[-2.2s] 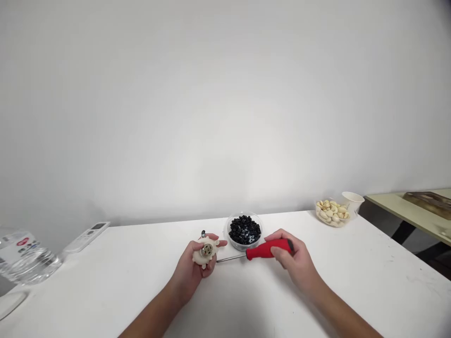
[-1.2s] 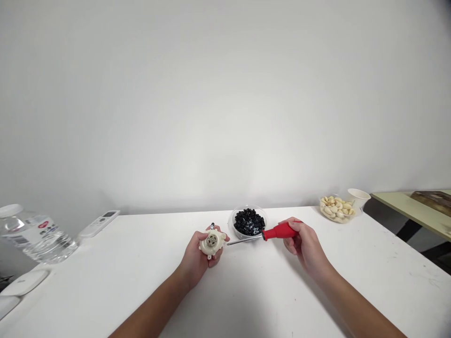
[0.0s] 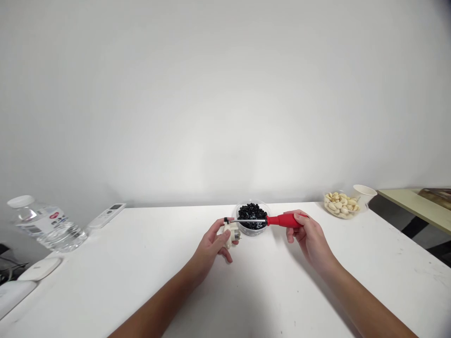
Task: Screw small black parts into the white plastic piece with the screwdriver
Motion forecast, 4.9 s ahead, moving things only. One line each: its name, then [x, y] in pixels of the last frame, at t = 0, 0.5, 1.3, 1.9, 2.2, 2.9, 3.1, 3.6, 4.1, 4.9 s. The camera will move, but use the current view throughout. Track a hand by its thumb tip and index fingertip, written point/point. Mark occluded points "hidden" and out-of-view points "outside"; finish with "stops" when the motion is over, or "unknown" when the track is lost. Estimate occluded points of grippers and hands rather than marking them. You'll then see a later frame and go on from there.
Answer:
red-handled screwdriver: [273, 221] [275, 221] [275, 223] [267, 223] [269, 226] [250, 242] stops
white plastic piece with black part fitted: [231, 236] [234, 239] [235, 240] [228, 234] [215, 231] [230, 241] [234, 248] [249, 249] [256, 241] outside
left hand: [230, 230]/[236, 221] [234, 234]/[238, 225] [234, 235]/[237, 225] [226, 224]/[232, 220] [212, 219]/[220, 217] [226, 247]/[235, 232] [231, 253]/[242, 245] [243, 258]/[252, 247] [241, 248]/[243, 249] [240, 240]/[237, 239]
right hand: [294, 214]/[286, 217] [297, 216]/[288, 218] [294, 213]/[289, 224] [286, 218]/[281, 225] [288, 221]/[284, 225] [270, 242]/[270, 241] [267, 238]/[268, 243] [262, 249]/[258, 248] [269, 238]/[265, 239] outside

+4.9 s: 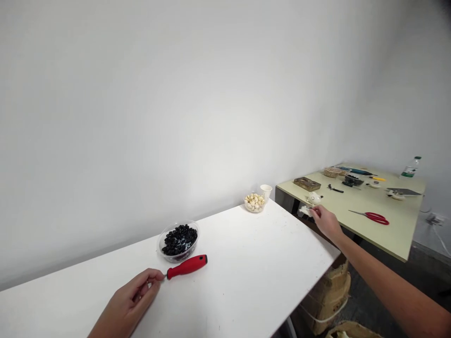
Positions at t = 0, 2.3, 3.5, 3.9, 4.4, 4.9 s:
white plastic piece: hidden [284, 251] [149, 312] [150, 309] [149, 310] [160, 311]
left hand: [162, 282]/[161, 283] [167, 298]/[169, 301] [161, 290]/[167, 291] [162, 289]/[167, 291] [161, 289]/[166, 293] [174, 314]/[170, 305]
right hand: [311, 210]/[312, 213] [281, 261]/[280, 245] [179, 251]/[181, 246] [178, 251]/[182, 248] [180, 253]/[182, 250] [171, 242]/[179, 243]

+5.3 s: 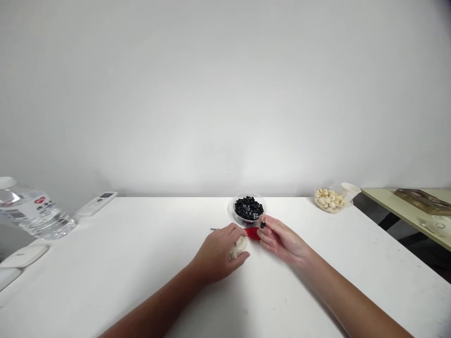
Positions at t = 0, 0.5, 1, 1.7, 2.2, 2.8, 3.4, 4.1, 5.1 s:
small black part: [263, 224] [248, 239] [243, 232] [244, 241] stops
left hand: [246, 255]/[246, 243] [246, 245]/[247, 245] [239, 235]/[239, 235] [242, 243]/[242, 246] [243, 239]/[241, 244] [247, 243]/[245, 248] [247, 246]/[245, 248] [245, 243]/[241, 246] [244, 243]/[242, 246]
right hand: [264, 219]/[267, 228] [250, 233]/[250, 240] [254, 231]/[251, 235] [251, 239]/[250, 241] [252, 240]/[248, 236] [252, 243]/[250, 239] [252, 242]/[250, 242] [250, 240]/[246, 238] [249, 241]/[245, 237]

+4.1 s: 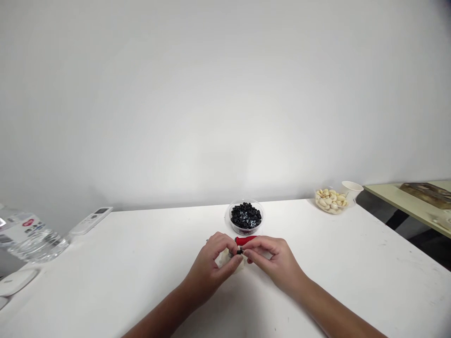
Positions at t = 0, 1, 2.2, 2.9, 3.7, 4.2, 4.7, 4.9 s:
white plastic piece: [233, 257] [233, 258] [231, 259] [231, 259] [237, 264] [238, 263] [235, 271] [235, 269]
right hand: [245, 252]/[241, 251] [244, 254]/[240, 249] [246, 255]/[241, 252] [247, 254]/[242, 257] [244, 259]/[248, 267] [242, 261]/[249, 279] [244, 258]/[253, 272] [243, 258]/[248, 268]

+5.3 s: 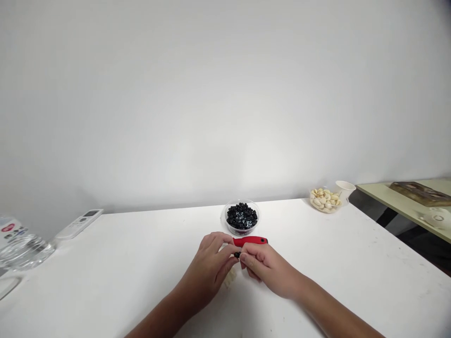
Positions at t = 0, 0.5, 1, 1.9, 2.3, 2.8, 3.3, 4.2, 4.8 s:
white plastic piece: [230, 272] [228, 271] [229, 271] [230, 269] [230, 269] [231, 271] [230, 270] [229, 267] [228, 254]
small black part: [237, 254] [236, 257] [235, 253] [236, 251] [236, 249] [240, 255] [236, 251] [234, 251] [251, 240]
left hand: [231, 256]/[241, 255] [230, 250]/[232, 267] [234, 254]/[231, 264] [235, 253]/[232, 263] [235, 251]/[232, 263] [233, 257]/[238, 262] [235, 254]/[234, 264] [234, 254]/[236, 259] [220, 257]/[224, 251]
right hand: [240, 253]/[248, 268] [238, 264]/[243, 271] [240, 257]/[246, 265] [240, 249]/[248, 265] [239, 254]/[245, 264] [244, 257]/[256, 268] [241, 252]/[246, 265] [237, 254]/[236, 249] [250, 240]/[253, 241]

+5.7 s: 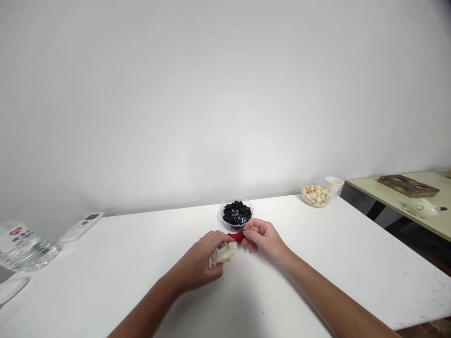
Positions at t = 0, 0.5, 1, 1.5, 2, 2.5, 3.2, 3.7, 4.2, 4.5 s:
white plastic piece: [223, 253] [226, 245] [227, 246] [226, 251] [224, 255] [227, 259] [231, 261] [233, 262] [234, 271] [234, 272]
small black part: [244, 234] [243, 235] [242, 239] [240, 242] [238, 250] [235, 246] [245, 230] stops
left hand: [216, 266]/[235, 245] [228, 253]/[234, 240] [230, 256]/[231, 232] [235, 271]/[232, 239] [233, 256]/[227, 240] [217, 233]/[227, 243] [222, 255]/[231, 248] [224, 265]/[225, 256] [218, 273]/[225, 260] [228, 302]/[245, 259]
right hand: [244, 230]/[246, 233] [243, 232]/[245, 235] [241, 236]/[245, 240] [238, 237]/[243, 242] [236, 242]/[244, 252] [235, 237]/[240, 253] [247, 222]/[251, 240] stops

